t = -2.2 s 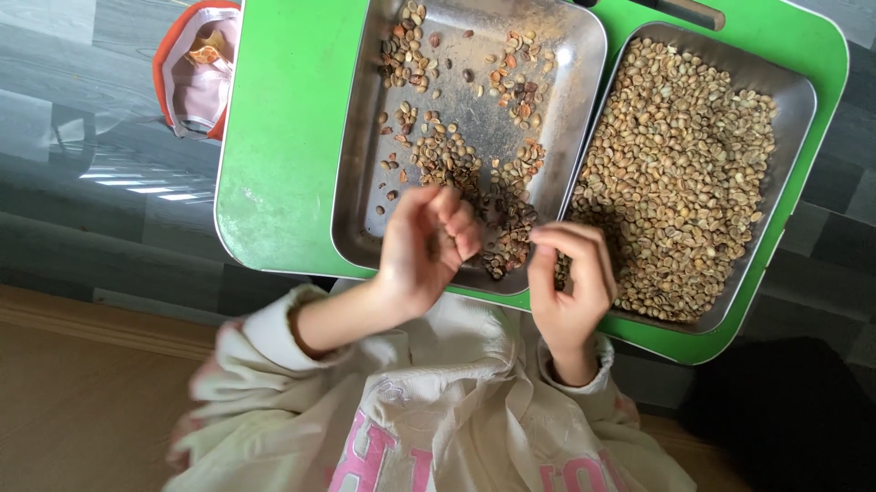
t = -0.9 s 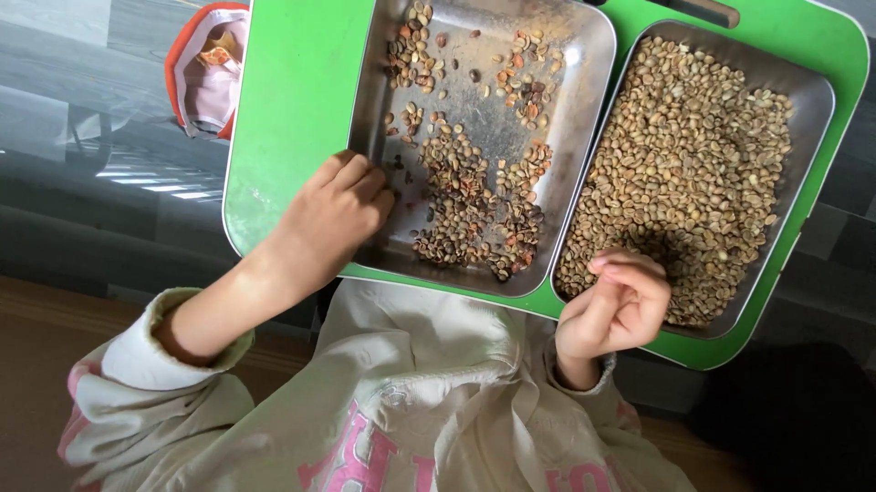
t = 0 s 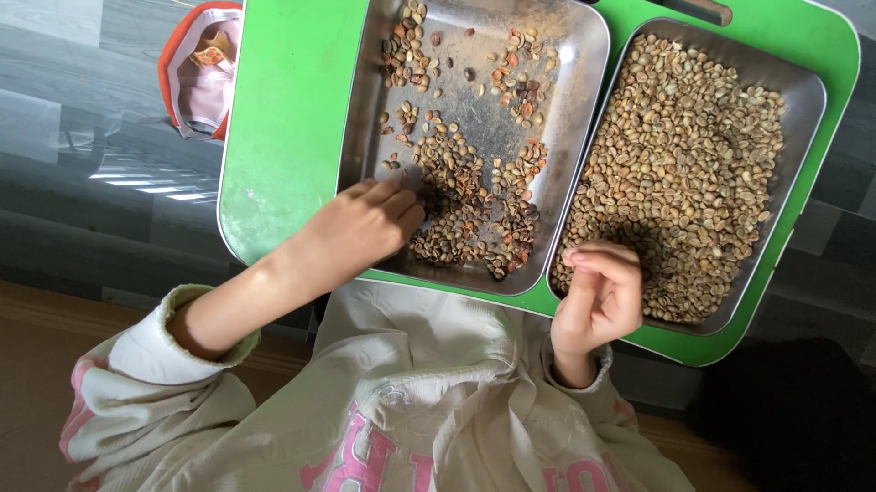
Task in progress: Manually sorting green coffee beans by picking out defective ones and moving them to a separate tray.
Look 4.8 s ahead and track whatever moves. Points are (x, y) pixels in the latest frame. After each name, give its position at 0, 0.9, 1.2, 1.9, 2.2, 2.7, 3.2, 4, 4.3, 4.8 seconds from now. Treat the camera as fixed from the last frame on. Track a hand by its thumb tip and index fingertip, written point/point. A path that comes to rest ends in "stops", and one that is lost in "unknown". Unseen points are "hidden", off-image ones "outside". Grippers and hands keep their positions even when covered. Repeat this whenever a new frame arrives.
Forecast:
left hand: (403, 208)/(408, 215) (384, 228)/(409, 225) (379, 230)/(403, 225) (395, 236)/(404, 234) (377, 238)/(398, 239) (516, 266)/(538, 253) (411, 230)/(433, 212) (414, 222)/(457, 198) (460, 254)/(455, 245) (466, 276)/(452, 258)
right hand: (584, 251)/(572, 257) (570, 247)/(555, 256) (571, 246)/(551, 258) (566, 246)/(547, 259) (565, 247)/(544, 259) (547, 259)/(517, 229) (715, 235)/(737, 196) (673, 226)/(669, 211) (673, 223)/(654, 209) (658, 219)/(636, 215)

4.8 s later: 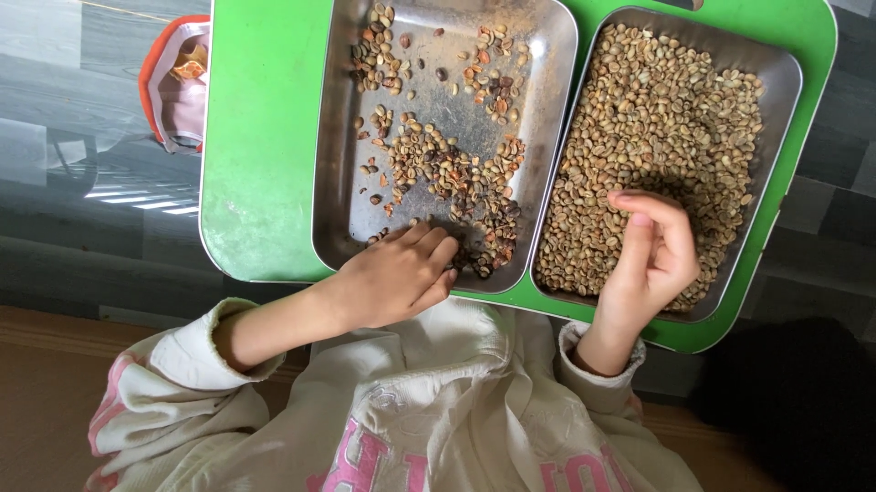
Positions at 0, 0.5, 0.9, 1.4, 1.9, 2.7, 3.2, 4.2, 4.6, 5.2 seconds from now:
handful of green coffee beans: hidden hidden (391, 228) (415, 224) (424, 224) (432, 228) (437, 233) (435, 234) (424, 221) (435, 243)
left hand: (454, 274)/(440, 256) (434, 244)/(409, 273) (375, 163)/(363, 202) (405, 182)/(430, 184) (413, 177)/(471, 161) (421, 185)/(480, 160) (433, 191)/(490, 176) (430, 190)/(491, 168) (414, 176)/(469, 146) (443, 182)/(497, 170)
right hand: (638, 206)/(616, 203) (637, 207)/(614, 201) (627, 207)/(603, 200) (494, 221)/(475, 218) (464, 226)/(456, 222) (451, 231)/(446, 211) (456, 222)/(458, 214) (452, 223)/(447, 219) (485, 209)/(486, 207) (445, 230)/(444, 222)

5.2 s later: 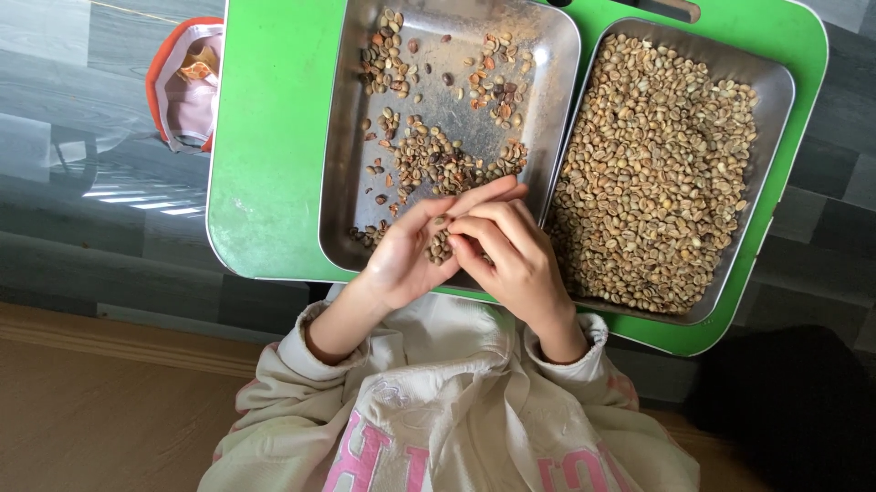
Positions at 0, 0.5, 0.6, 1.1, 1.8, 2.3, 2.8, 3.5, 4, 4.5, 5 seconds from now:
handful of green coffee beans: (439, 245) (441, 252) (443, 255) (449, 260) (442, 250) (448, 250) (442, 247) (440, 240) stops
left hand: (448, 185)/(502, 174) (461, 192)/(512, 189) (448, 205)/(489, 202) (445, 212)/(482, 216) (431, 189)/(491, 195) (453, 220)/(495, 201) (417, 179)/(493, 184) (422, 174)/(495, 169) (425, 182)/(495, 173) stops
right hand: (449, 232)/(448, 224) (448, 232)/(449, 226) (452, 232)/(453, 225) (464, 217)/(463, 214) (455, 227)/(450, 220) (519, 198)/(510, 188) (472, 227)/(455, 230) (505, 197)/(500, 195) (453, 229)/(447, 215) (460, 223)/(452, 215) (481, 212)/(468, 209)

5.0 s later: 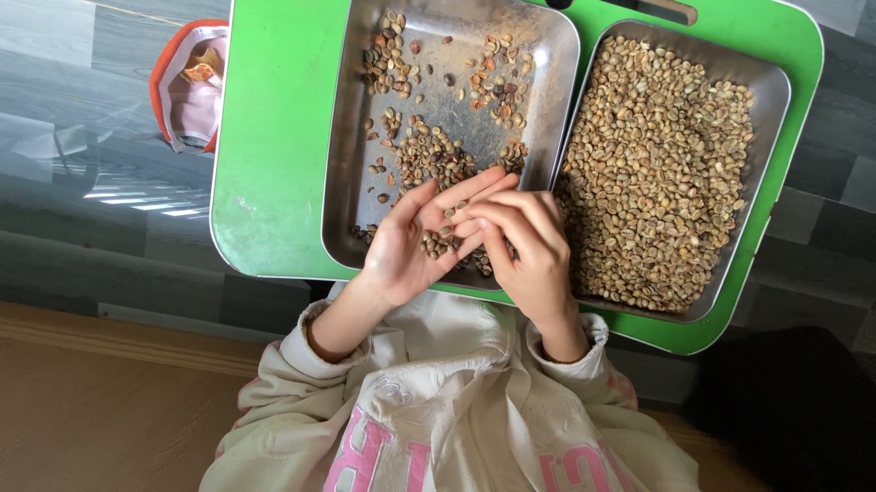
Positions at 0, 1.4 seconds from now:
left hand: (426, 181)/(493, 173) (418, 179)/(476, 157)
right hand: (480, 213)/(467, 210) (482, 221)/(483, 224)

